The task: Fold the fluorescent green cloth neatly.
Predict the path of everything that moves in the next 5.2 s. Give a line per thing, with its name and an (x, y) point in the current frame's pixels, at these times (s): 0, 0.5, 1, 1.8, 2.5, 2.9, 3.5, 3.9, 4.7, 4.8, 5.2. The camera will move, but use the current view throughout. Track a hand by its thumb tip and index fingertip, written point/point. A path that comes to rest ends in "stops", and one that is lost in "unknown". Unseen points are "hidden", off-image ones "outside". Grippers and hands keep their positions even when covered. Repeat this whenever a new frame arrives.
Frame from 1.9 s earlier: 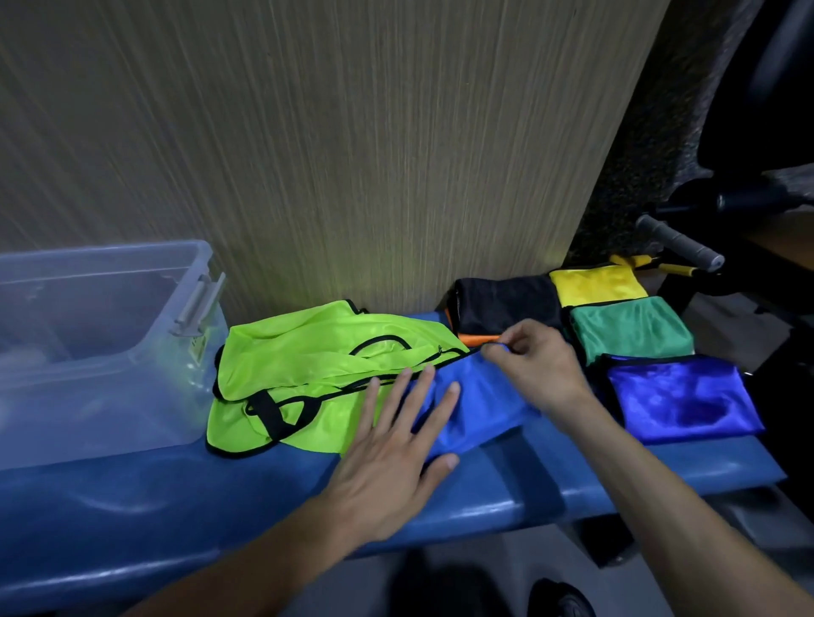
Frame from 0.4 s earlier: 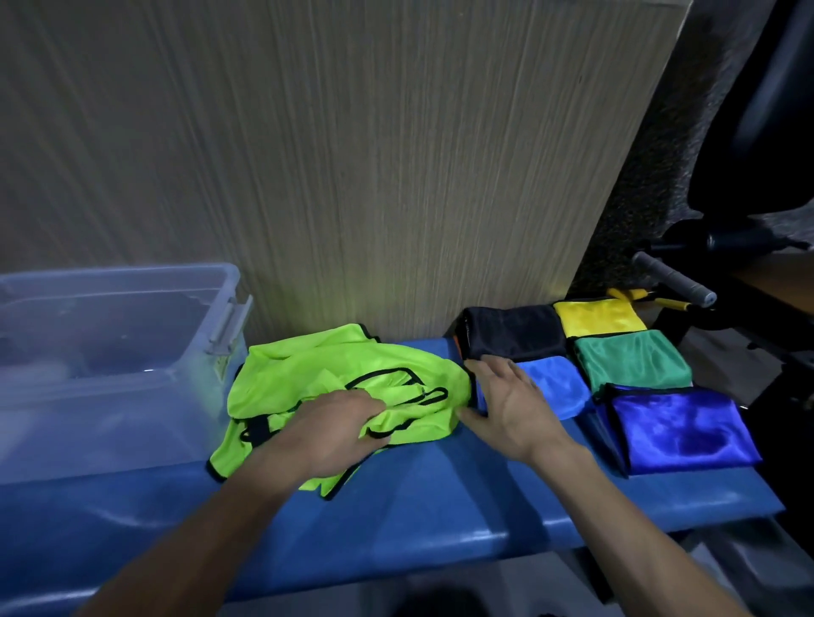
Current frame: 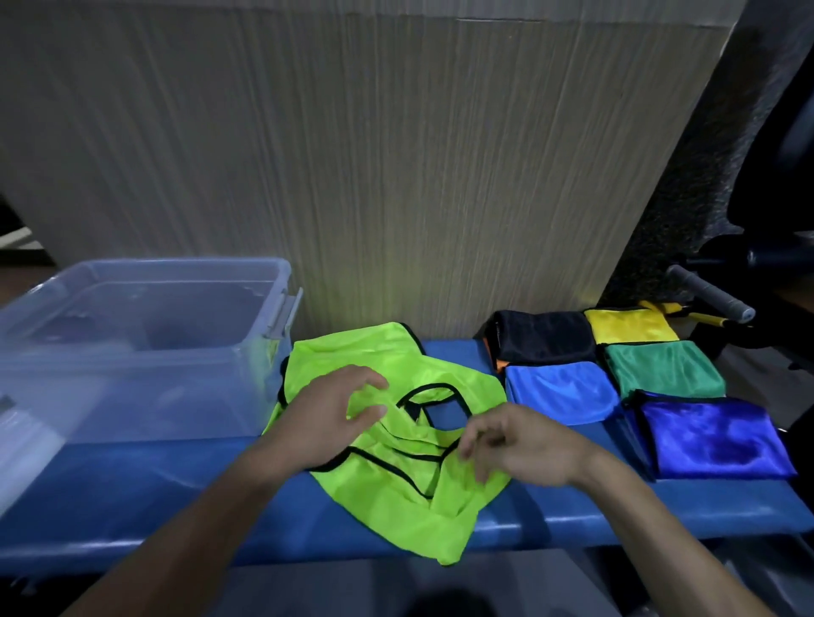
fluorescent green vest with black trim: (397, 439) (384, 473) (424, 479) (414, 423) (403, 465) (400, 447) (402, 462) (402, 461) (410, 463) (411, 463) (407, 478)
left hand: (387, 411)/(391, 391) (418, 399)/(423, 395) (353, 429)/(355, 419) (365, 433)/(369, 416) (351, 393)/(341, 408) (360, 340)/(361, 343) (386, 387)/(411, 374) (406, 369)/(408, 348) (413, 370)/(411, 373) (403, 379)/(399, 385) (359, 348)/(365, 362)
right hand: (476, 460)/(461, 459) (418, 445)/(417, 426) (476, 486)/(473, 478) (465, 360)/(456, 343) (415, 389)/(440, 363) (433, 357)/(420, 344) (428, 352)/(391, 364) (408, 374)/(419, 368) (426, 364)/(423, 368) (439, 352)/(442, 360) (419, 369)/(421, 375)

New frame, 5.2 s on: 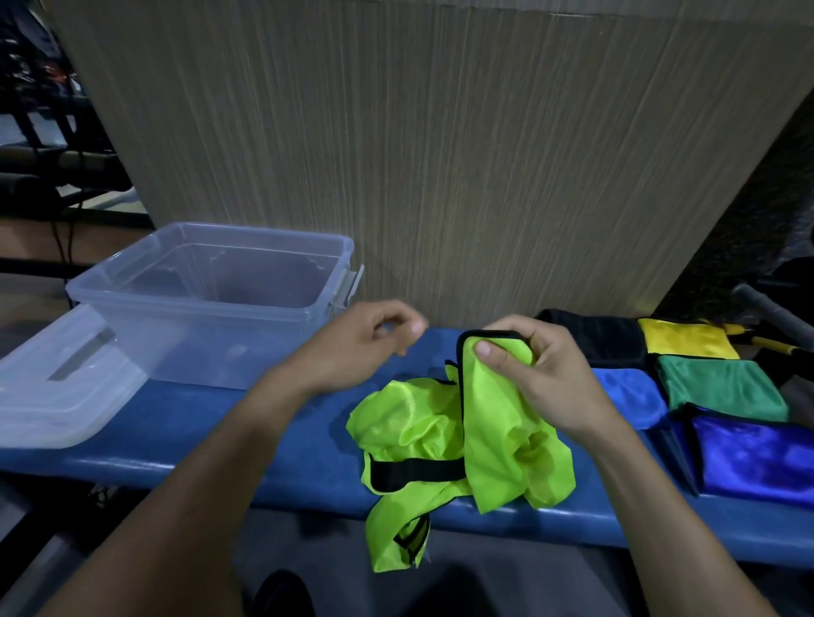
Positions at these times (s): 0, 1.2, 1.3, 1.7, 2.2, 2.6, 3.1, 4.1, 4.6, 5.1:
fluorescent green vest with black trim: (458, 443) (446, 409) (454, 410) (456, 427) (466, 437) (469, 441) hidden (296, 370) (373, 393) (393, 405)
left hand: (421, 322)/(424, 337) (375, 283)/(381, 292) (375, 290)/(376, 280) (419, 309)/(427, 299) (459, 335)/(468, 336) (435, 342)/(449, 339) unknown
right hand: (477, 347)/(478, 353) (505, 362)/(507, 375) (518, 360)/(520, 373) (483, 364)/(469, 363) (450, 355)/(492, 362) (466, 395)/(510, 396) unknown

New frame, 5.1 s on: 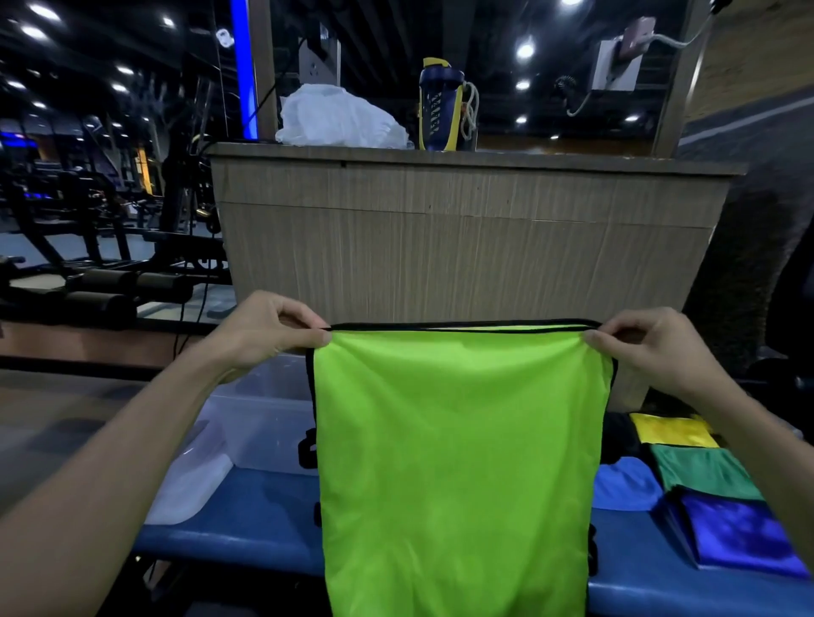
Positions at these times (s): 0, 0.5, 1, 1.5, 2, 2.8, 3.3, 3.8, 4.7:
fluorescent green vest with black trim: (458, 468) (460, 469) (454, 476) (462, 474) (456, 482) (454, 527) (484, 517) (540, 495) (541, 494)
left hand: (326, 342)/(325, 335) (322, 329)/(328, 325) (314, 339)/(325, 337) (318, 338)/(336, 324) (335, 366)/(335, 349) (475, 369)/(468, 359) (448, 339)/(461, 338) (467, 426)/(446, 421) (466, 296)/(444, 284)
right hand: (585, 338)/(593, 349) (598, 336)/(603, 335) (623, 360)/(620, 361) (609, 371)/(614, 389) (594, 377)/(601, 406) (481, 359)/(477, 381) (519, 354)/(508, 358) (547, 332)/(534, 337) (595, 313)/(587, 334)

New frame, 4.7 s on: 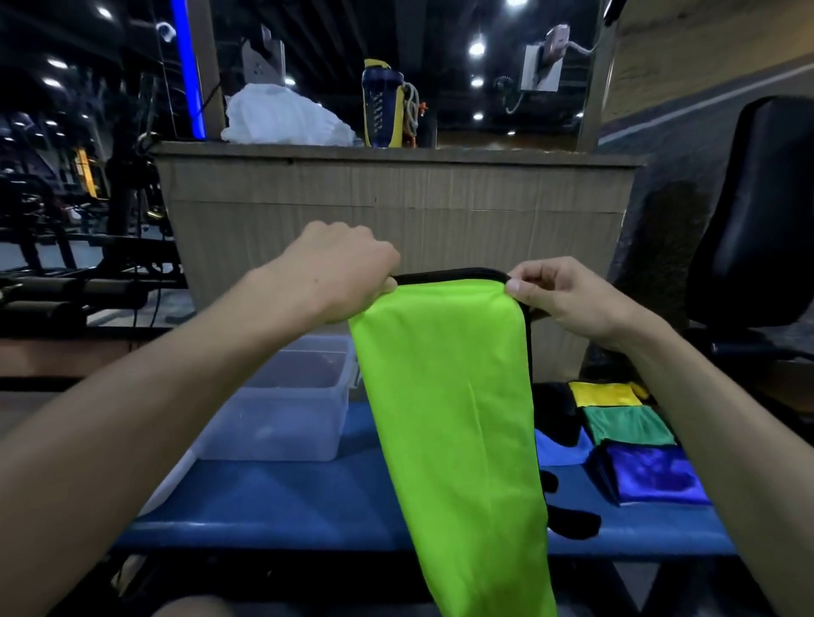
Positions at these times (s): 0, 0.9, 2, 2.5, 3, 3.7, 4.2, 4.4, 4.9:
fluorescent green vest with black trim: (464, 439) (495, 464) (432, 473) (435, 479) (445, 485) (459, 473) (467, 465) stops
left hand: (394, 275)/(377, 266) (502, 284)/(505, 285) (402, 439)/(402, 432) (398, 435)/(380, 416) (402, 423)/(393, 411) (495, 501)/(504, 477) (497, 543)/(506, 473) (477, 553)/(499, 474) (497, 530)/(502, 464)
right hand: (505, 285)/(501, 304) (593, 360)/(619, 374) (390, 386)/(389, 388) (399, 400)/(388, 385) (421, 408)/(402, 405) (532, 499)/(550, 493) (527, 471)/(539, 472) (558, 489)/(545, 462) (569, 465)/(569, 448)

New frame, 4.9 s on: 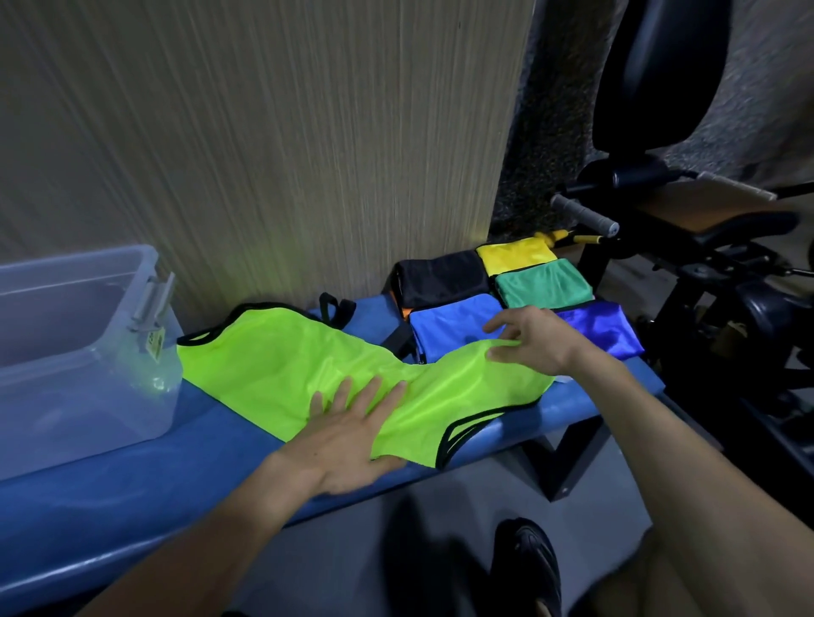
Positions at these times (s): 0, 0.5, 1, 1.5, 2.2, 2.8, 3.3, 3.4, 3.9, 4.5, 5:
fluorescent green vest with black trim: (362, 388) (347, 386) (340, 381) stops
left hand: (408, 462)/(405, 378) (497, 415)/(486, 355) (426, 308)/(424, 329) (481, 349)/(461, 328) (482, 356)/(466, 342) (459, 355)/(453, 347) (459, 331)/(449, 341) (458, 324)/(445, 342) (454, 336)/(461, 327) (465, 339)/(476, 322) (466, 303)/(467, 280)
right hand: (486, 356)/(485, 333) (465, 329)/(464, 327) (469, 325)/(463, 297) (481, 323)/(474, 294) (482, 310)/(483, 300) (495, 297)/(488, 282) (518, 310)/(496, 289) (523, 309)/(499, 286) (500, 315)/(483, 298) (501, 319)/(489, 305) (492, 301)/(491, 296)

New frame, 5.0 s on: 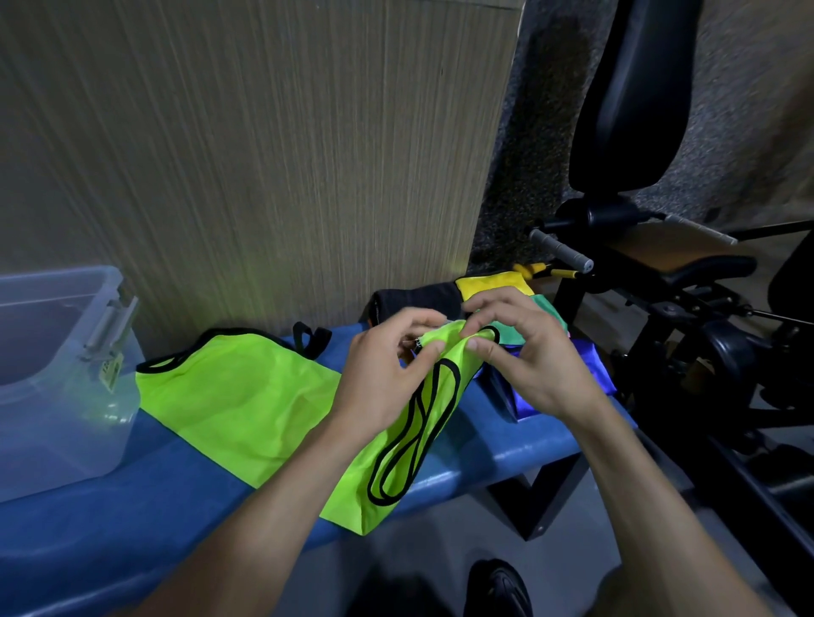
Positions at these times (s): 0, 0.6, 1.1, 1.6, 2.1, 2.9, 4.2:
fluorescent green vest with black trim: (309, 417) (311, 419) (309, 419) (308, 417) (305, 420) (331, 437) (299, 454)
left hand: (440, 342)/(442, 319) (444, 337)/(449, 335) (436, 341)/(434, 337) (442, 343)/(432, 321) (443, 423)/(436, 415) (400, 420)/(400, 422) (268, 355)/(282, 354)
right hand: (467, 341)/(466, 336) (461, 344)/(463, 340) (460, 336)/(467, 330) (465, 345)/(458, 324) (484, 348)/(476, 346) (550, 371)/(538, 379) (304, 329)/(313, 313)

